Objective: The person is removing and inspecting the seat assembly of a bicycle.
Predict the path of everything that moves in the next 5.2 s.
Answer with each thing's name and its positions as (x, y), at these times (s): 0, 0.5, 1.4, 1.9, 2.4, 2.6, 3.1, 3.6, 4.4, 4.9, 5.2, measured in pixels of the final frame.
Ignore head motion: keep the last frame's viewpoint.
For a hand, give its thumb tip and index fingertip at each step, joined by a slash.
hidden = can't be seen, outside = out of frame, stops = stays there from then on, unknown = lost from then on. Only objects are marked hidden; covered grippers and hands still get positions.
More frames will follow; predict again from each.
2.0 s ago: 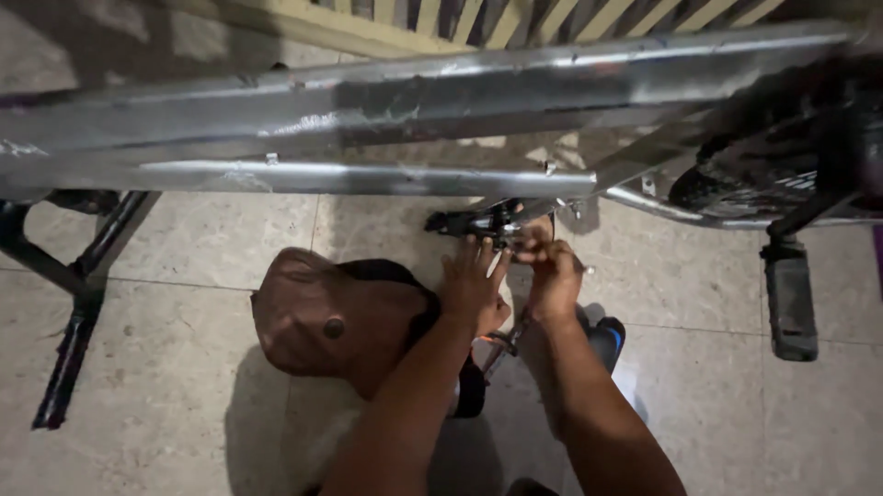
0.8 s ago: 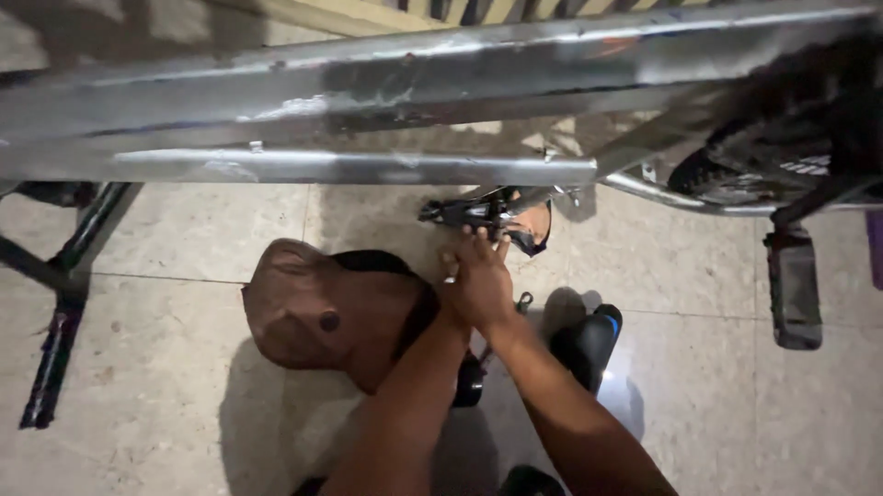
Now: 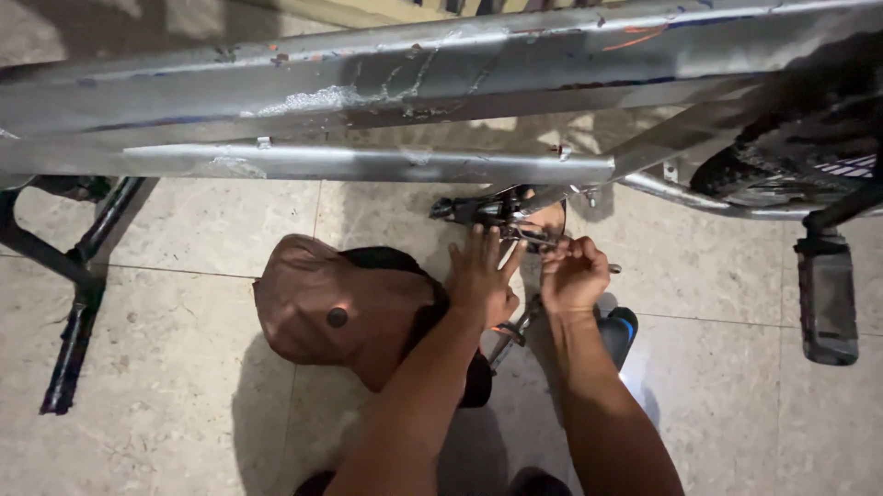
silver metal wrench: (563, 251) (565, 252) (466, 251) (539, 269) (559, 247) (563, 248) (562, 248) (470, 253) (570, 256) (552, 241) (464, 238)
left hand: (511, 299)/(521, 240) (526, 316)/(528, 243) (452, 254)/(467, 241) (512, 304)/(511, 251) (514, 303)/(519, 241) (513, 306)/(521, 241) (517, 307)/(526, 241) (521, 281)/(511, 236) (522, 308)/(525, 248) (518, 294)/(523, 238) (525, 274)/(508, 225)
right hand: (590, 244)/(580, 255) (590, 240)/(581, 252) (427, 266)/(440, 236) (525, 271)/(524, 262) (576, 240)/(565, 243) (582, 241)/(574, 249) (586, 235)/(576, 245) (436, 258)/(449, 236) (585, 251)/(573, 253) (543, 236)/(537, 231) (436, 240)/(446, 231)

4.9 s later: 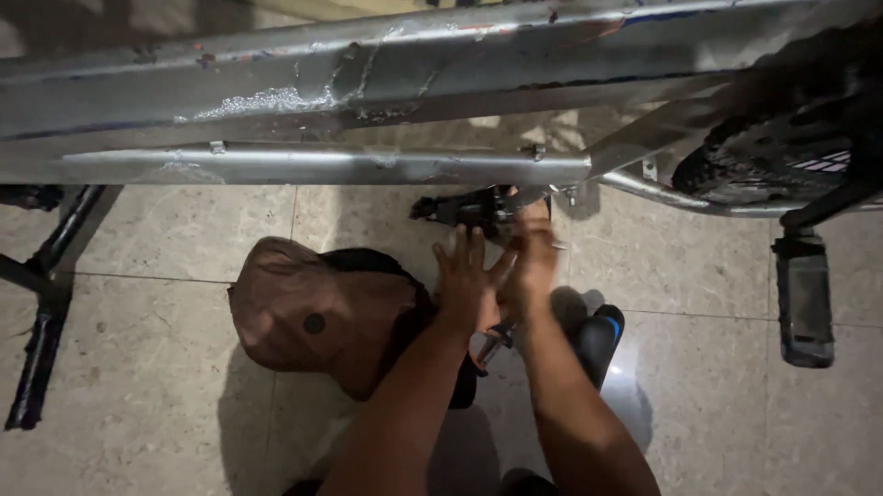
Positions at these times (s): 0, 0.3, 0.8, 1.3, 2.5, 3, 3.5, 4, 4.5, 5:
silver metal wrench: (533, 241) (443, 244) (472, 271) (543, 247) (520, 268) (536, 233) (448, 252) (507, 264) (523, 249) (496, 281)
left hand: (504, 295)/(504, 239) (509, 275)/(487, 227) (488, 266)/(481, 236) (491, 287)/(505, 244) (496, 297)/(498, 247) (499, 302)/(504, 240) (485, 264)/(482, 238) (489, 280)/(492, 241) (489, 297)/(488, 246) (485, 299)/(489, 245)
right hand: (523, 236)/(517, 232) (415, 248)/(425, 238) (455, 285)/(464, 249) (567, 232)/(558, 247) (508, 261)/(506, 259) (547, 221)/(542, 231) (414, 261)/(429, 242) (492, 257)/(493, 262) (519, 240)/(515, 251) (487, 275)/(484, 276)

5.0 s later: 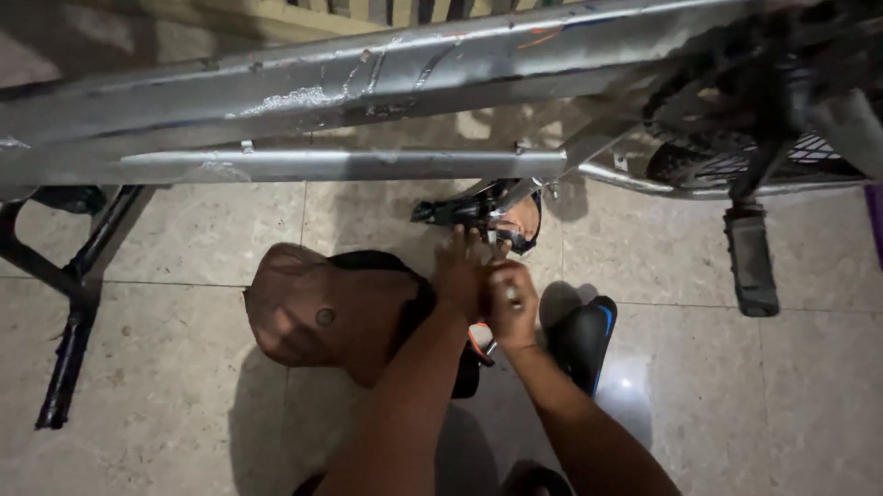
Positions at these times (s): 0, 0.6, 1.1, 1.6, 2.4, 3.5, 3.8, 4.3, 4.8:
silver metal wrench: (508, 280) (601, 270) (582, 276) (593, 282) stops
left hand: (498, 302)/(503, 249) (492, 292)/(503, 233) (478, 293)/(473, 237) (407, 273)/(405, 218) (315, 141)/(310, 146) (305, 46)/outside (303, 45)/outside (305, 43)/outside (299, 39)/outside
right hand: (500, 275)/(497, 276) (602, 258)/(602, 267) (575, 269)/(600, 264) (571, 250)/(579, 245) (523, 230)/(523, 223) (510, 210)/(507, 206) (488, 222)/(487, 208) (493, 226)/(489, 210) (490, 234)/(483, 223)

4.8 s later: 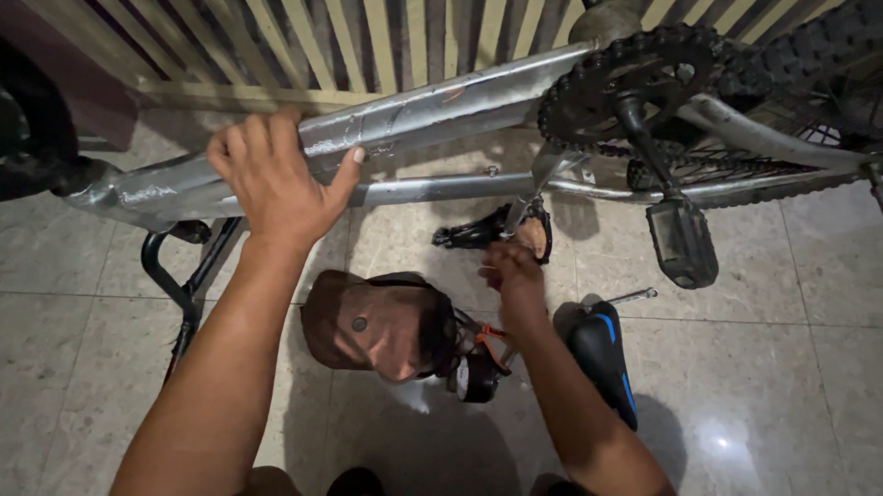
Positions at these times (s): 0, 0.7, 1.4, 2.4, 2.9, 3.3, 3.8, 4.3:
silver BMX bicycle: (444, 132) (444, 132) (444, 132) (444, 132) (444, 132) (444, 132) (485, 163) (486, 214)
left hand: (356, 152)/(296, 116) (437, 229)/(444, 175) (566, 400)/(553, 340) unknown
right hand: (499, 257)/(494, 249) (468, 279)/(466, 269) (554, 381)/(554, 370) outside outside outside outside outside/(614, 2)

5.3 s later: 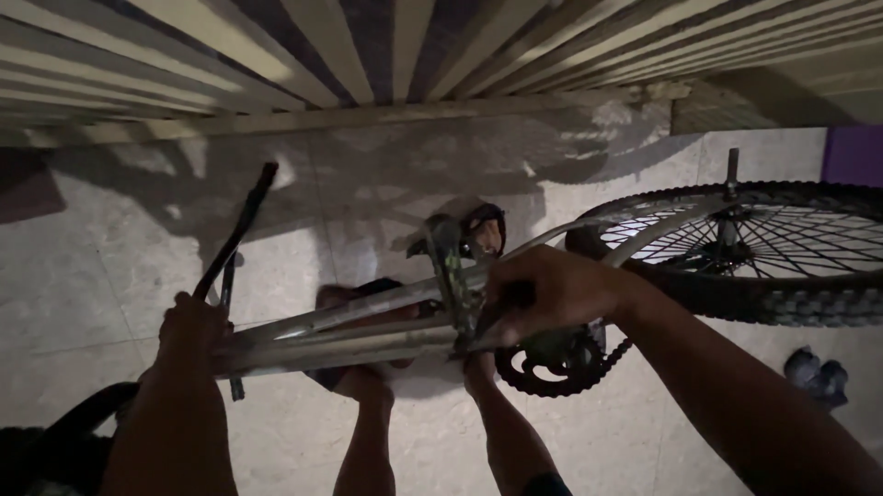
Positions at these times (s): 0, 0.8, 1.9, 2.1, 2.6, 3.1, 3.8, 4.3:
silver BMX bicycle: (407, 331) (419, 355) (425, 360) (425, 365) (438, 386) (441, 382) (438, 372) (423, 361)
left hand: (226, 319)/(202, 317) (213, 291)/(201, 324) (192, 255)/(185, 282) (200, 257)/(187, 281) (222, 252)/(212, 283) (232, 246)/(213, 258) (250, 316)/(219, 326) (232, 296)/(218, 332)
right hand: (506, 335)/(499, 308) (524, 355)/(534, 334) (515, 282)/(516, 286) (492, 267)/(506, 258) (497, 299)/(498, 304) (502, 306)/(500, 309) (509, 299)/(502, 291) (501, 293)/(494, 290)

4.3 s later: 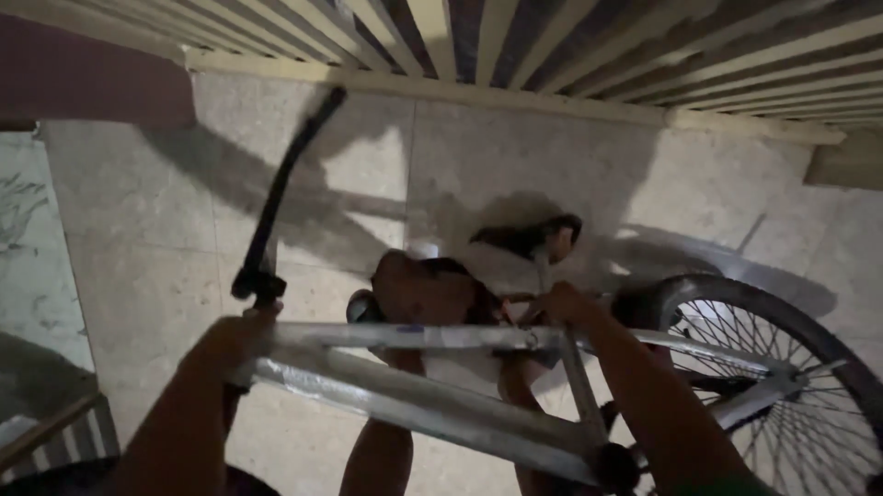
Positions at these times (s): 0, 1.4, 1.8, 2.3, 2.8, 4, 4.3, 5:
silver BMX bicycle: (462, 383) (467, 368) (457, 367) (443, 350) (440, 353) (436, 358) (435, 337) (470, 364)
left hand: (283, 306)/(268, 339) (290, 271)/(253, 300) (296, 273)/(251, 282) (291, 262)/(258, 253) (301, 252)/(275, 247) (219, 90)/(201, 97) (219, 251)/(185, 233) (227, 368)/(209, 358)
right hand: (550, 320)/(542, 316) (596, 285)/(597, 299) (596, 295)/(602, 306) (594, 292)/(595, 302) (589, 324)/(589, 327) (581, 321)/(578, 330) (586, 313)/(581, 318) (609, 350)/(608, 338)

